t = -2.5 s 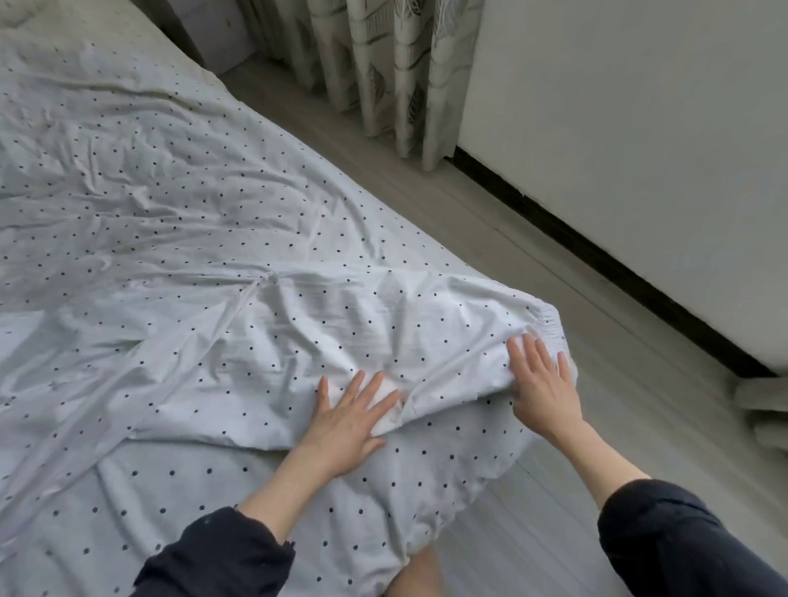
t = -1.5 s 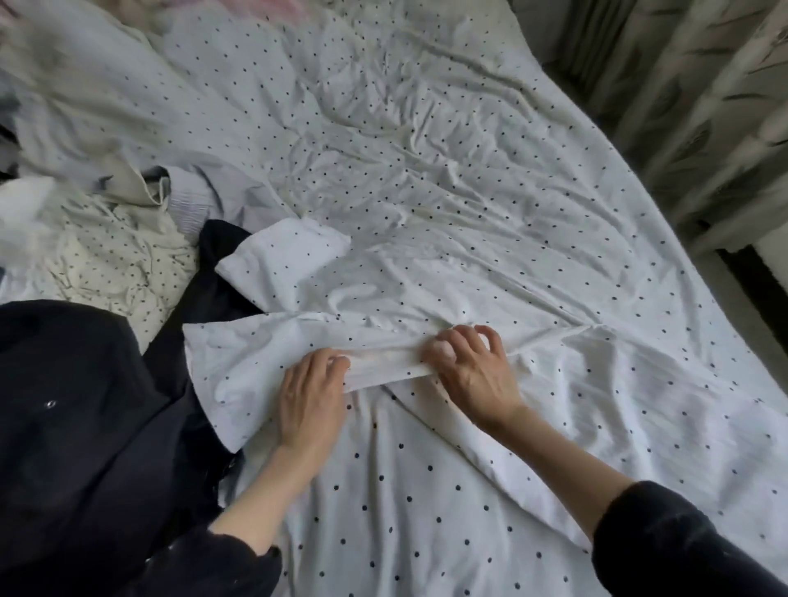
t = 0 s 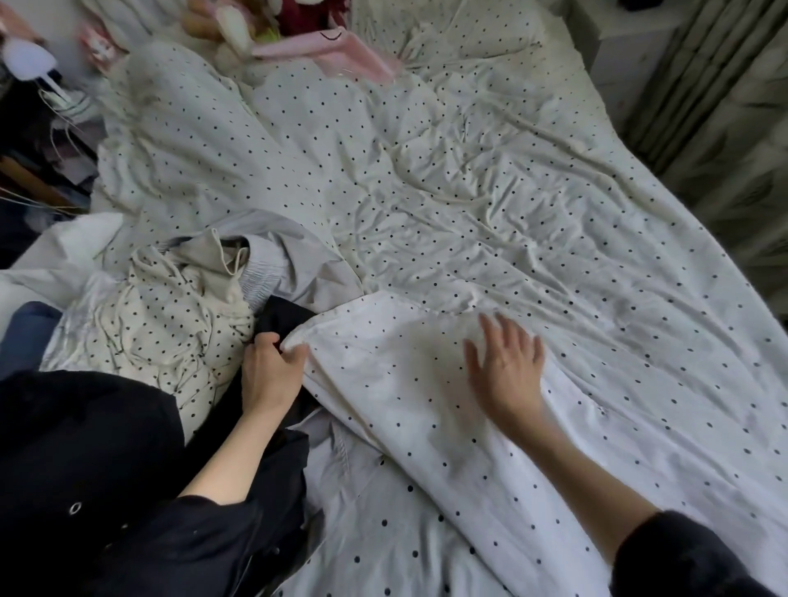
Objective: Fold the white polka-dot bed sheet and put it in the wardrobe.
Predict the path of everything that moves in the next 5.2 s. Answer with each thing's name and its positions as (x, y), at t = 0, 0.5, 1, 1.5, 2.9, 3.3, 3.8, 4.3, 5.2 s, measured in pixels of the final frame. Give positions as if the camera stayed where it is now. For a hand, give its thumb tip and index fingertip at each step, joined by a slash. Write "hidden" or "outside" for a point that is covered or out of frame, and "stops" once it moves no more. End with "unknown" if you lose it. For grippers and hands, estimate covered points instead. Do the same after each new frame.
white polka-dot cloth with elastic edge: (542, 443) (551, 484) outside outside outside outside outside outside outside
left hand: (298, 344)/(279, 342) (312, 350)/(316, 345) (525, 525)/(557, 521) (472, 508)/(508, 505) outside/(632, 578) outside (534, 569)/(551, 561) (536, 581)/(543, 592) (645, 585)/(677, 575)
right hand: (468, 338)/(483, 313) (403, 418)/(408, 377) (645, 460)/(607, 449) (534, 479)/(547, 430) outside/(753, 580) (678, 536)/(687, 486) (664, 462)/(692, 426) (689, 428)/(684, 424) outside

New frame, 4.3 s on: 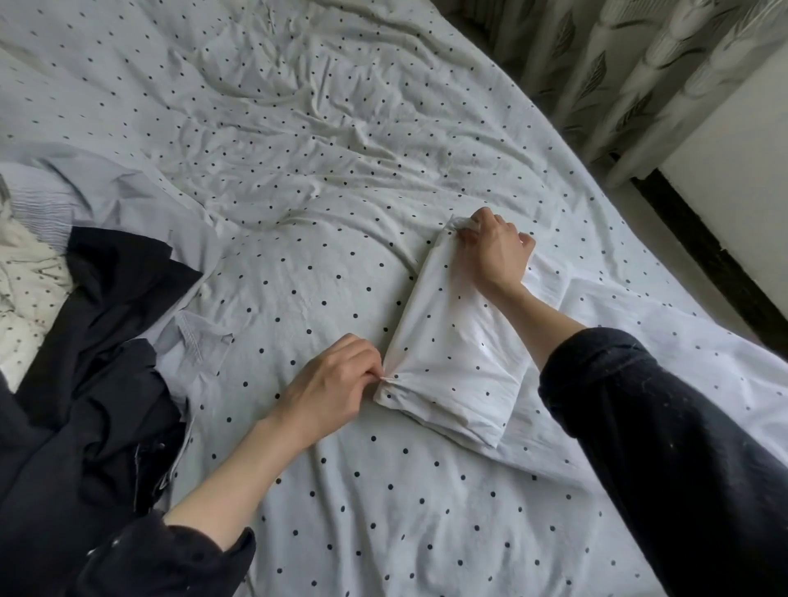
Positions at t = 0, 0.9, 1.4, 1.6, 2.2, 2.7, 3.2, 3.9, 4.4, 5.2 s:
white polka-dot cloth with elastic edge: (523, 351) (625, 389) (728, 424) (721, 419) (678, 402) (673, 407) (588, 360) (588, 383) (611, 390) (622, 395)
left hand: (365, 371)/(372, 375) (436, 337)/(451, 319) (676, 423)/(684, 390) (587, 401)/(598, 353) (529, 372)/(519, 349) (535, 359)/(544, 344) (573, 352)/(572, 329) (525, 358)/(500, 328) (552, 360)/(530, 335) (566, 359)/(562, 344)
right hand: (475, 224)/(476, 224) (523, 367)/(534, 324) (761, 420)/(761, 389) (650, 396)/(654, 358) (602, 395)/(614, 348) (581, 416)/(588, 361) (575, 396)/(566, 351) (636, 380)/(665, 348) (696, 389)/(698, 403) (698, 395)/(706, 401)

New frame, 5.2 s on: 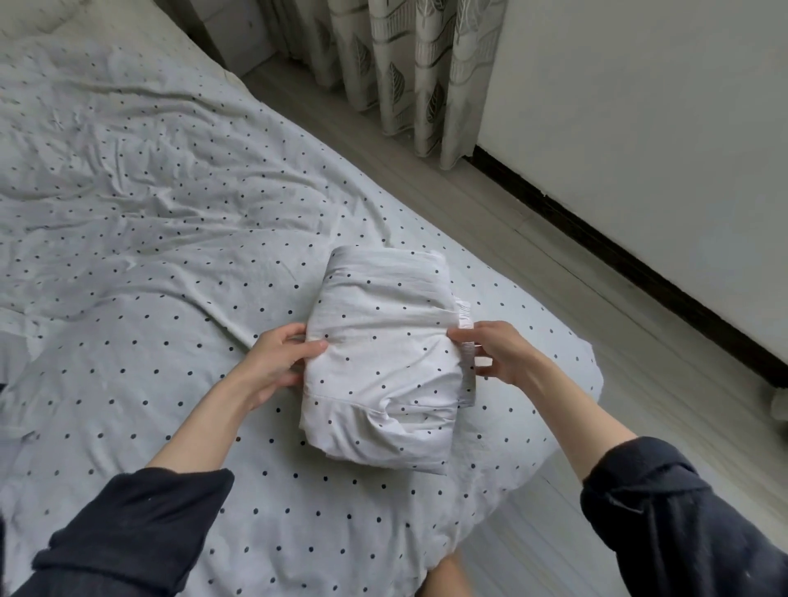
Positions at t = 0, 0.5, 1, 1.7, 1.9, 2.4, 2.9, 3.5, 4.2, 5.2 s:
white polka-dot cloth with elastic edge: (385, 357) (549, 482) hidden hidden hidden hidden hidden hidden hidden hidden
left hand: (327, 345)/(327, 332) (463, 437)/(468, 421) unknown
right hand: (443, 336)/(454, 338) (691, 526)/(692, 515) unknown

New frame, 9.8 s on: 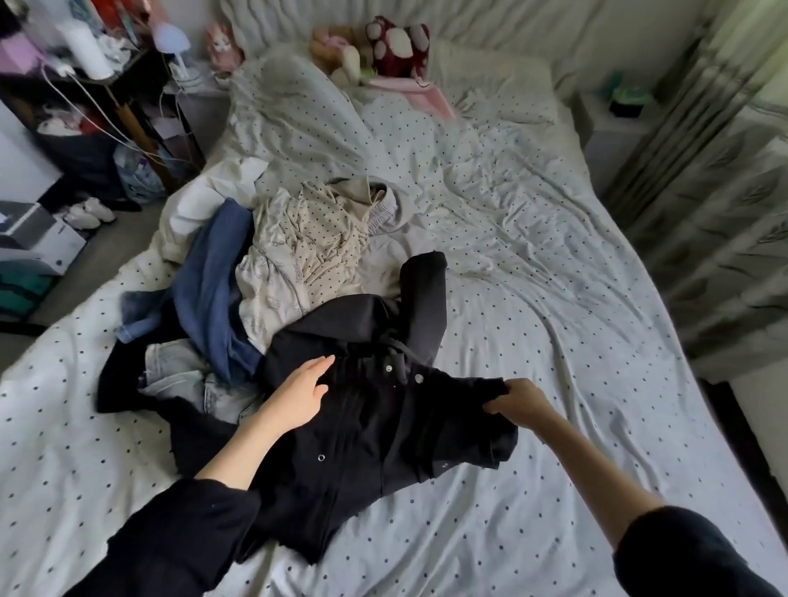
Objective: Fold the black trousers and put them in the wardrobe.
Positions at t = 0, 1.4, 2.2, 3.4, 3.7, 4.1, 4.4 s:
black trousers: (363, 425) (496, 389) (584, 374) (484, 316) (493, 319) (515, 319) (502, 329)
left hand: (323, 384)/(330, 353) (473, 284)/(449, 254) (560, 267)/(562, 254) (533, 359)/(512, 365) (512, 363)/(504, 369) (528, 319)/(529, 334) (526, 376)/(525, 382)
right hand: (489, 411)/(492, 407) (717, 337)/(739, 350) (754, 328)/(763, 330) (533, 354)/(527, 358) (549, 364)/(538, 361) (577, 377)/(565, 378) (550, 396)/(538, 396)

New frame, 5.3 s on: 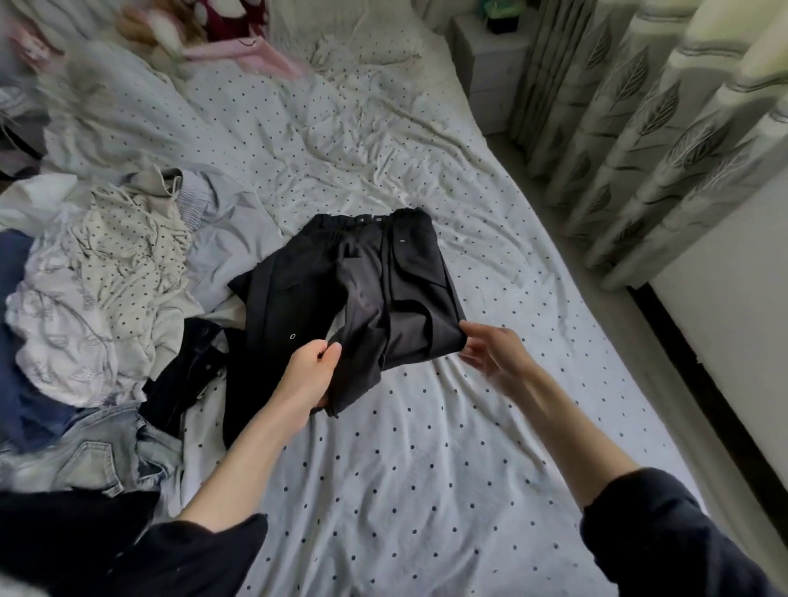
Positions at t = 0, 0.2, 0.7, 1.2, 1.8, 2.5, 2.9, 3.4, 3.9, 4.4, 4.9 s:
black trousers: (351, 308) (344, 307) (351, 310) (363, 296) (385, 307) (407, 348) (412, 347) (412, 347) (412, 347) (399, 346) (402, 348)
left hand: (337, 342)/(342, 363) (372, 359)/(366, 377) (380, 409)/(381, 411) (388, 417)/(382, 412) (437, 497)/(438, 436) outside outside (301, 492)/(304, 471) (308, 389)/(313, 386) (278, 396)/(280, 399) (294, 479)/(314, 465)
right hand: (456, 325)/(455, 331) (428, 359)/(427, 364) (466, 367)/(462, 382) (513, 376)/(531, 400) (566, 390)/(536, 382) (595, 588)/(586, 588) outside/(574, 579) (387, 448)/(391, 422) (360, 399)/(371, 415) (325, 402)/(324, 408) (358, 451)/(363, 485)

